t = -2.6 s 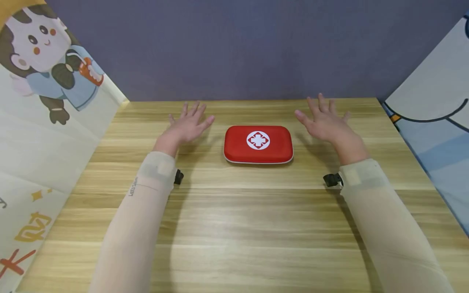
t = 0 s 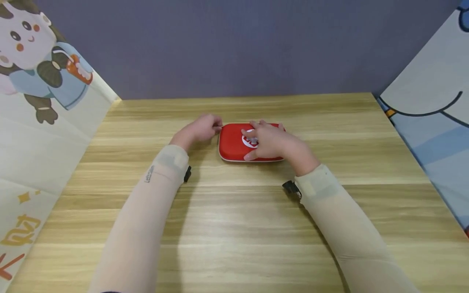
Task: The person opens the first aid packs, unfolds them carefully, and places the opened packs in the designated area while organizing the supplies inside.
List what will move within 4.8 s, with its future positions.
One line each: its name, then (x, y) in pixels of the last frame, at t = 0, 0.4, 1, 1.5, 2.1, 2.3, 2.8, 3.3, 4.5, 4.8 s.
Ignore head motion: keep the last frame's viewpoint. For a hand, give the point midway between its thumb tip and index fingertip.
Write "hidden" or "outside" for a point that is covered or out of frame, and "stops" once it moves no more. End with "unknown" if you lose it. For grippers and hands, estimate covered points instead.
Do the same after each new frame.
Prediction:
left hand: (220, 129) (217, 132) (211, 150) (211, 159) (218, 164) (220, 165) (224, 167) (231, 167) (235, 167) (236, 168)

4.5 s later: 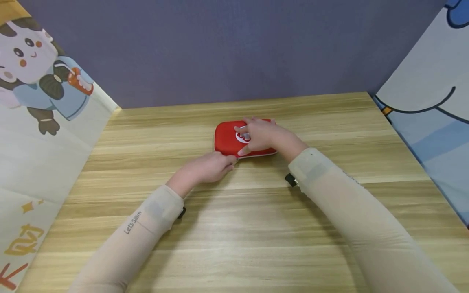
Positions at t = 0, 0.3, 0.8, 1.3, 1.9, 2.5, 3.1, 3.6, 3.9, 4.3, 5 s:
red zippered first aid case: (248, 139) (246, 140) (242, 142) (244, 143) (250, 142) (250, 143) (249, 143) (249, 148) (254, 150) (250, 152) (248, 150)
left hand: (232, 170) (233, 171) (238, 175) (237, 180) (222, 168) (224, 179) (231, 184) (238, 193) (223, 188) (209, 178) (212, 182)
right hand: (238, 141) (237, 141) (231, 141) (238, 137) (249, 144) (248, 143) (246, 149) (238, 152) (245, 146) (240, 155) (237, 153)

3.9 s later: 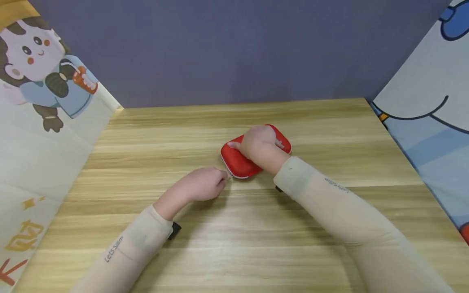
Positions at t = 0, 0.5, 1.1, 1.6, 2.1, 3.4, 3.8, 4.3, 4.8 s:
red zippered first aid case: (255, 151) (251, 154) (249, 151) (246, 153) (237, 156) (245, 155) stops
left hand: (224, 188) (210, 178) (213, 182) (220, 190) (218, 153) (228, 149) stops
right hand: (246, 147) (241, 156) (238, 154) (238, 159) (252, 162) (257, 156) (256, 157) (251, 159) (242, 170)

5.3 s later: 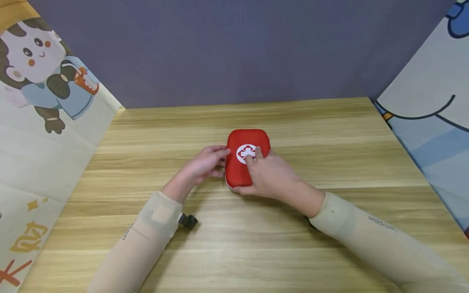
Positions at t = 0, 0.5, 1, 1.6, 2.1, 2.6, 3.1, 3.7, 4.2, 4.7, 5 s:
red zippered first aid case: (248, 160) (248, 159) (250, 155) (248, 154) (259, 152) (261, 154) stops
left hand: (232, 150) (231, 147) (230, 154) (225, 145) (222, 145) (219, 142) (220, 160) stops
right hand: (246, 175) (241, 173) (245, 162) (262, 153) (288, 148) (305, 148) (304, 159) (303, 161) (264, 141) (242, 152) (242, 153)

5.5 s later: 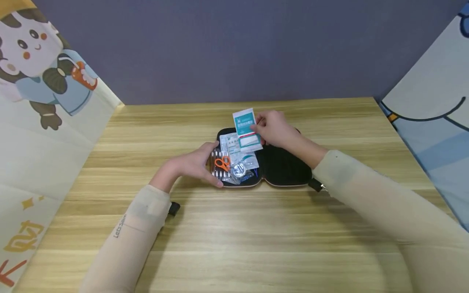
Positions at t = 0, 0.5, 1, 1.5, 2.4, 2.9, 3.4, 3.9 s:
teal and white packet: (248, 130) (289, 128) (299, 146) (288, 150) (277, 148) (274, 150) stops
right hand: (255, 128) (298, 124) (308, 144) (296, 147) (290, 147) (289, 144) (265, 136) (247, 149)

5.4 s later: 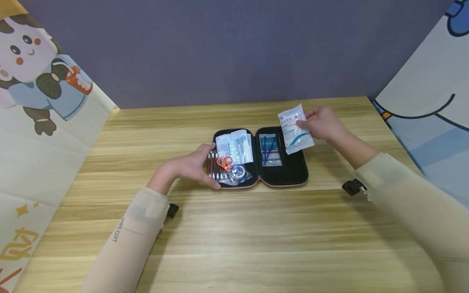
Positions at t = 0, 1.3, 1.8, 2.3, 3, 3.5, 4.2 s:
white dressing packet with blue stripe: (295, 129) (290, 147) (283, 146) (277, 150) (276, 151) (272, 152) (272, 153)
right hand: (302, 121) (294, 139) (289, 140) (284, 142) (286, 150) stops

